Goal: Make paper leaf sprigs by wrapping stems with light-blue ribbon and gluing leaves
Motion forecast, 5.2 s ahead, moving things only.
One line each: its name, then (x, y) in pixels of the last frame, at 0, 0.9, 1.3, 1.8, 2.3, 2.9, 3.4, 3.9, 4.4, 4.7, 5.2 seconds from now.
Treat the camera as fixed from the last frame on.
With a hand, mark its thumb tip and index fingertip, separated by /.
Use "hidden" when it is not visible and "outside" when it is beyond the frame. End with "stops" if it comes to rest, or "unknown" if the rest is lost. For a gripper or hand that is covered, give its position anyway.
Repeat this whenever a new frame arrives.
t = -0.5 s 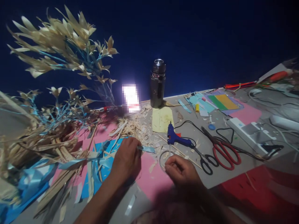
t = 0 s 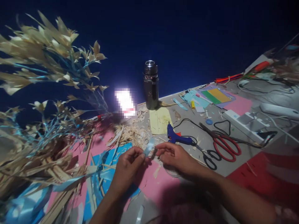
short light-blue ribbon piece: (149, 149) (154, 154) (155, 154) (154, 208) (155, 192) (156, 175) (162, 182) stops
left hand: (147, 154)/(145, 159) (149, 157)/(150, 165) (150, 157)/(149, 167) (148, 214)/(147, 208) (162, 207)/(152, 203) (158, 173)/(152, 178) (101, 148)/(98, 165) (140, 151)/(141, 156) (154, 152)/(156, 157) (148, 148)/(150, 152) (147, 148)/(149, 153)
right hand: (158, 161)/(157, 152) (157, 144)/(159, 149) (159, 142)/(161, 151) (157, 166)/(160, 171) (157, 159)/(154, 161) (159, 171)/(157, 171) (161, 155)/(159, 159) (161, 144)/(165, 150) (160, 147)/(159, 150) (160, 148)/(159, 150) (155, 153)/(157, 152)

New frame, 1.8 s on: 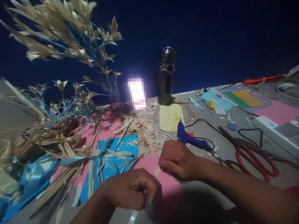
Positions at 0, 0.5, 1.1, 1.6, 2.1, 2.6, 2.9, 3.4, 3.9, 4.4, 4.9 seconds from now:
short light-blue ribbon piece: (150, 210) (154, 190) (158, 171) (168, 184) stops
thin white tape roll: (184, 174) (184, 174) (184, 174) (184, 174) (184, 174) (184, 174) (184, 174) (176, 167) (174, 162) (171, 169) (179, 177)
narrow dried husk strip: hidden hidden hidden hidden hidden hidden hidden (157, 146) (160, 148) (165, 150) (151, 153)
left hand: (143, 216)/(142, 208) (160, 213)/(149, 204) (160, 170)/(152, 175) (103, 129)/(97, 147) (144, 144)/(144, 149) (158, 148)/(160, 154) (152, 141)/(154, 147) (151, 140)/(153, 146) (127, 127)/(129, 123) (163, 151)/(163, 150) (156, 144)/(150, 145)
right hand: (160, 163)/(163, 170) (161, 155)/(157, 157) (161, 170)/(159, 169) (166, 151)/(163, 156) (167, 140)/(172, 148) (166, 144)/(165, 146) (165, 144)/(165, 147) (160, 149)/(162, 149) (167, 140)/(168, 142) (164, 146)/(165, 146) (160, 158)/(168, 159)

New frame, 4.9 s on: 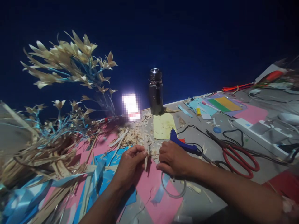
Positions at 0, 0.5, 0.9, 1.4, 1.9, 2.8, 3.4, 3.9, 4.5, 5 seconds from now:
narrow dried husk strip: (146, 161) (155, 166) (158, 165) (156, 161) (156, 161) (157, 162) (161, 165) (157, 167) (165, 170) (157, 161)
left hand: (150, 152)/(145, 154) (158, 158)/(153, 162) (159, 160)/(154, 163) (159, 160)/(154, 165) (122, 169)/(114, 176) (162, 164)/(163, 173) (164, 169)/(164, 173) (162, 168)/(163, 177) (166, 173)/(167, 182) (152, 155)/(150, 162)
right hand: (156, 166)/(164, 167) (156, 157)/(156, 158) (158, 160)/(158, 161) (159, 159)/(159, 162) (163, 151)/(161, 153) (155, 153)/(159, 157) (156, 160)/(160, 160) (157, 164)/(157, 165) (157, 152)/(159, 155) (159, 148)/(163, 149)

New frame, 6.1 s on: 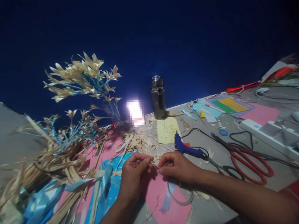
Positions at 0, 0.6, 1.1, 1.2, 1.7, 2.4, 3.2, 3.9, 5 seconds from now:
narrow dried husk strip: (156, 166) (157, 163) (158, 161) (158, 160) (158, 165) (157, 168) (158, 165) stops
left hand: (152, 158)/(148, 159) (147, 154)/(145, 147) (160, 159)/(162, 157) (159, 159)/(161, 156) (159, 160)/(156, 167) (158, 161)/(153, 169) (157, 162)/(155, 170) (156, 158)/(159, 158) (160, 161)/(158, 173)
right hand: (158, 173)/(160, 171) (159, 162)/(164, 165) (159, 166)/(162, 174) (159, 167)/(161, 175) (160, 169)/(163, 174) (158, 172)/(161, 178) (156, 172)/(158, 171) (156, 168)/(162, 172) (156, 170)/(158, 172)

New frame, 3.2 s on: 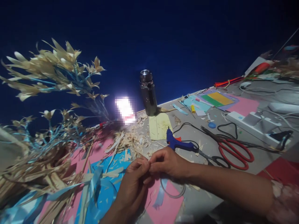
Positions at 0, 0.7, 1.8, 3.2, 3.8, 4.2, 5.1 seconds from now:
left hand: (148, 161)/(146, 168) (147, 157)/(151, 156) (150, 159)/(149, 171) (149, 162)/(142, 172) (145, 159)/(143, 160) (144, 155)/(143, 173) (149, 157)/(147, 166)
right hand: (147, 171)/(150, 169) (147, 167)/(153, 170) (147, 168)/(150, 170) (147, 178)/(148, 173) (150, 157)/(150, 170) (152, 162)/(158, 177) (153, 147)/(155, 150)

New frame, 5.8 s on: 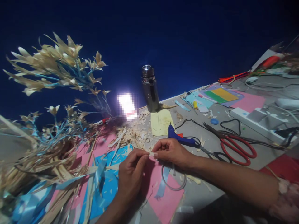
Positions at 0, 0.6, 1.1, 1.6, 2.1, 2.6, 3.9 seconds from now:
left hand: (147, 155)/(149, 159) (151, 157)/(153, 162) (149, 154)/(149, 162) (155, 158)/(151, 162) (156, 158)/(154, 162) (156, 158)/(151, 163) (156, 157)/(153, 165)
right hand: (152, 157)/(154, 153) (151, 166)/(152, 160) (152, 157)/(154, 155) (152, 159)/(153, 157) (154, 160)/(153, 159) (154, 162)/(154, 161) (154, 148)/(157, 148)

